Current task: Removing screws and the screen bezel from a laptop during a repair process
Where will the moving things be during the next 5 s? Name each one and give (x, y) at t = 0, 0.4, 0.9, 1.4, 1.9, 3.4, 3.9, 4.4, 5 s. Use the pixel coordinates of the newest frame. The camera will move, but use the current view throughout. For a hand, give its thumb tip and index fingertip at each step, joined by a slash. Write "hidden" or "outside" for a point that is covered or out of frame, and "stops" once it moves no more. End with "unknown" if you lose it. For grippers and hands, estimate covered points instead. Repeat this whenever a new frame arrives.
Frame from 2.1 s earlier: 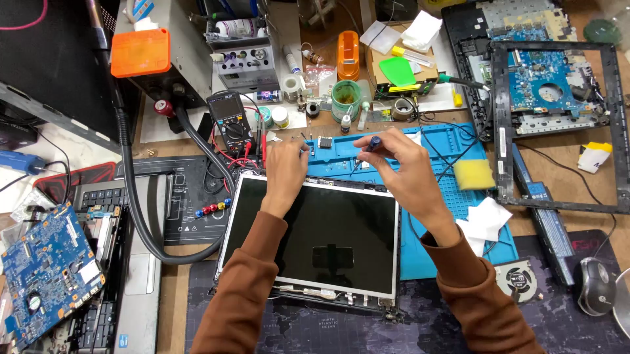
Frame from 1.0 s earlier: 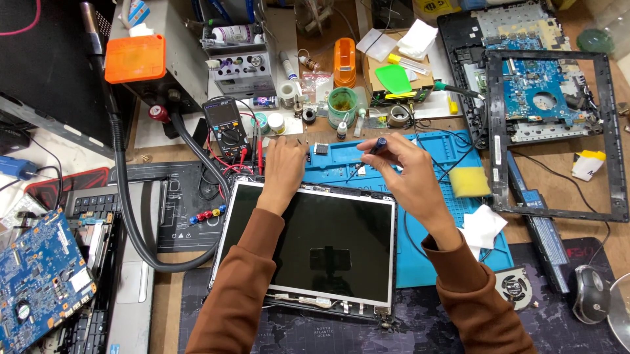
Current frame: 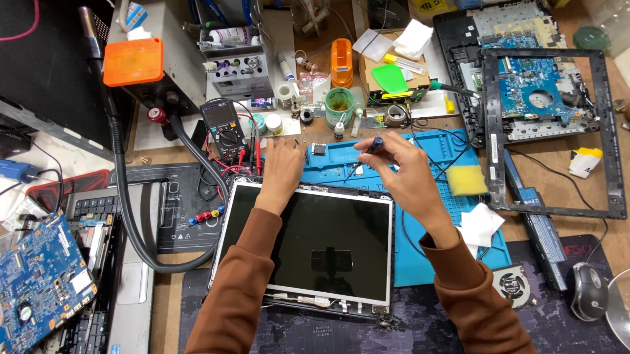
blue-handled precision screwdriver: (368, 152) (370, 152) (376, 143) (387, 133) (386, 133) (396, 133) (396, 130) (390, 137) (408, 189)
tiny screw: hidden hidden (315, 146) (325, 146) (325, 146) (329, 144) (331, 138) (328, 155) hidden
left hand: (299, 155)/(303, 149) (302, 156)/(299, 159) (320, 151)/(318, 158) (326, 151)/(326, 152) (322, 146)/(325, 149) (325, 142)/(329, 147) (324, 138)/(329, 140) (315, 144)/(318, 138) (335, 201)/(341, 188)
right hand: (362, 156)/(356, 147) (362, 154)/(357, 143) (379, 137)/(379, 126) (400, 127)/(405, 117) (401, 127)/(405, 116) (414, 125)/(422, 120) (414, 125)/(423, 118) (413, 131)/(456, 107) (431, 181)/(482, 168)

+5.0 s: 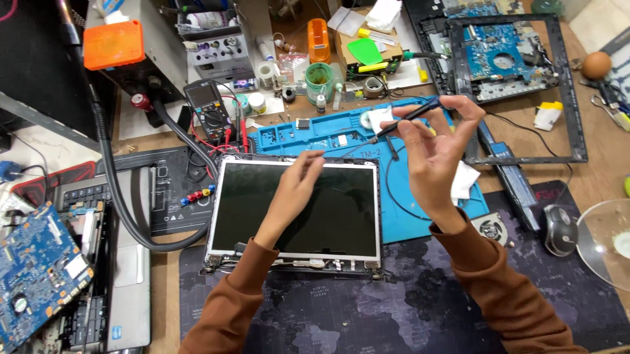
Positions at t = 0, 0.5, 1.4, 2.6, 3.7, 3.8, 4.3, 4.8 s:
blue-handled precision screwdriver: (386, 131) (428, 209) (427, 246) (432, 231) (416, 234) (416, 234) (409, 239) (406, 238)
left hand: (322, 161)/(326, 151) (370, 218)/(364, 185) (388, 265)/(387, 243) (374, 256)/(390, 228) (384, 274)/(386, 227) (384, 271)/(386, 227) (378, 245)/(378, 238) (378, 248)/(378, 242)
right hand: (405, 120)/(448, 99) (433, 209)/(470, 188) (427, 249)/(450, 234) (430, 234)/(461, 217) (413, 238)/(433, 225) (412, 238)/(432, 226) (398, 243)/(424, 231) (403, 241)/(422, 232)

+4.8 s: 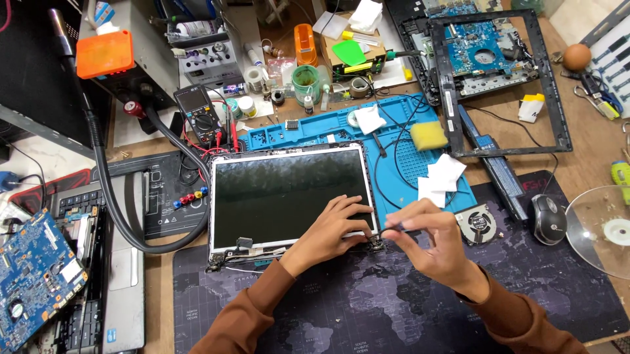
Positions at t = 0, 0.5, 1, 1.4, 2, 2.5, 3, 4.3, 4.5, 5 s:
blue-handled precision screwdriver: (390, 228) (385, 225) (386, 228) (384, 225) (382, 220) (364, 195) (316, 131) (319, 114) (321, 113) (333, 102)
left hand: (368, 243)/(368, 237) (368, 244)/(368, 238) (368, 244)/(368, 238) (369, 245)/(369, 238) (367, 243)/(368, 238) (349, 228)/(347, 224) (281, 156)/(281, 153) (273, 139)/(269, 139) (274, 138)/(273, 147) (292, 136)/(291, 134)
right hand: (387, 232)/(405, 221) (389, 229)/(396, 222) (387, 233)/(395, 226) (388, 232)/(392, 225) (382, 228)/(391, 211) (360, 204)/(377, 168) (321, 129)/(322, 118) (324, 116)/(324, 103) (327, 113)/(328, 102) (340, 98)/(344, 88)

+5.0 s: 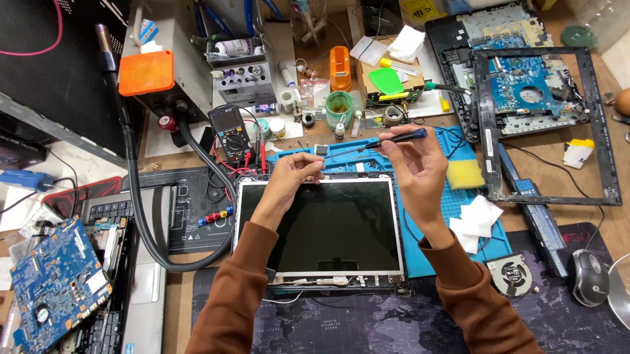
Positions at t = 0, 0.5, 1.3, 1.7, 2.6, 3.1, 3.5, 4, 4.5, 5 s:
blue-handled precision screwdriver: (377, 144) (381, 142) (384, 140) (387, 138) (389, 139) (387, 139) (353, 161) (282, 208) (217, 273) (203, 288)
tiny screw: (323, 159) (329, 158) (329, 156) (331, 158) (333, 162) (333, 165) (305, 187) (247, 240) hidden hidden
left hand: (324, 164)/(322, 160) (326, 162)/(328, 160) (326, 158)/(328, 158) (328, 160)/(330, 160) (331, 165)/(332, 163) (333, 170)/(334, 160) (289, 183)/(289, 171) (234, 234)/(231, 232) (237, 264)/(231, 247) (240, 266)/(232, 243)
right hand: (386, 141)/(391, 131) (391, 137)/(397, 128) (396, 136)/(402, 126) (400, 134)/(405, 123) (404, 130)/(411, 125) (402, 131)/(414, 117) (368, 154)/(388, 131) (292, 203)/(315, 178) (224, 278)/(219, 264) (212, 295)/(202, 286)

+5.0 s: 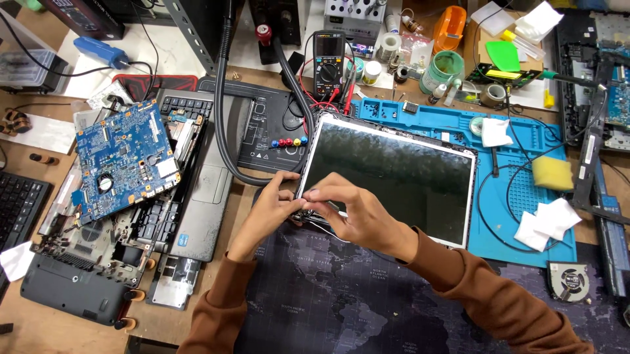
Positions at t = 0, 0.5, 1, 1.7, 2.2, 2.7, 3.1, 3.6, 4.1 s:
blue-handled precision screwdriver: (308, 198) (312, 193) (312, 193) (310, 195) (312, 196) (336, 191) (418, 147) (483, 118) (487, 114)
left hand: (301, 200)/(296, 176) (302, 202)/(296, 180) (303, 203)/(298, 179) (300, 203)/(294, 179) (300, 203)/(295, 180) (304, 200)/(299, 180) (328, 162)/(323, 148) (387, 121)/(387, 117) (387, 117)/(387, 116)
right hand: (310, 208)/(312, 194) (313, 200)/(310, 191) (311, 207)/(313, 197) (312, 206)/(308, 198) (313, 206)/(311, 201) (333, 198)/(345, 181) (418, 147)/(457, 120) (488, 113)/(538, 87) (491, 113)/(533, 87)

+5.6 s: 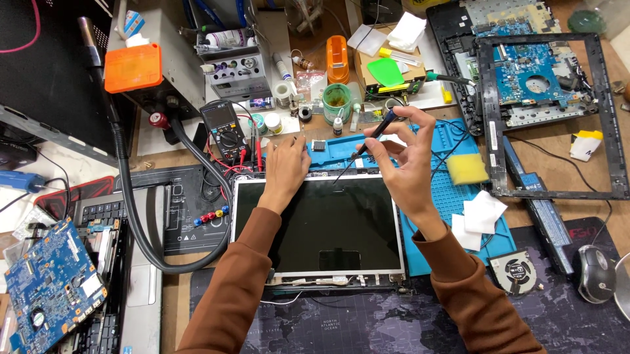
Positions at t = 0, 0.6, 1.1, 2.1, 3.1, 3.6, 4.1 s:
blue-handled precision screwdriver: (366, 145) (369, 145) (368, 152) (359, 165) (356, 169) (368, 170) (393, 164)
tiny screw: hidden hidden hidden (301, 194) (300, 201) (310, 200) (330, 196)
left hand: (303, 153)/(303, 150) (303, 152)/(302, 154) (304, 167)/(300, 173) (299, 199)/(301, 195) (297, 204)/(299, 202) (307, 205)/(308, 202) (327, 201)/(329, 197)
right hand: (370, 139)/(398, 107) (375, 137)/(405, 104) (376, 144)/(411, 115) (379, 155)/(426, 130) (373, 158)/(419, 133) (382, 158)/(432, 136) (417, 151)/(462, 132)

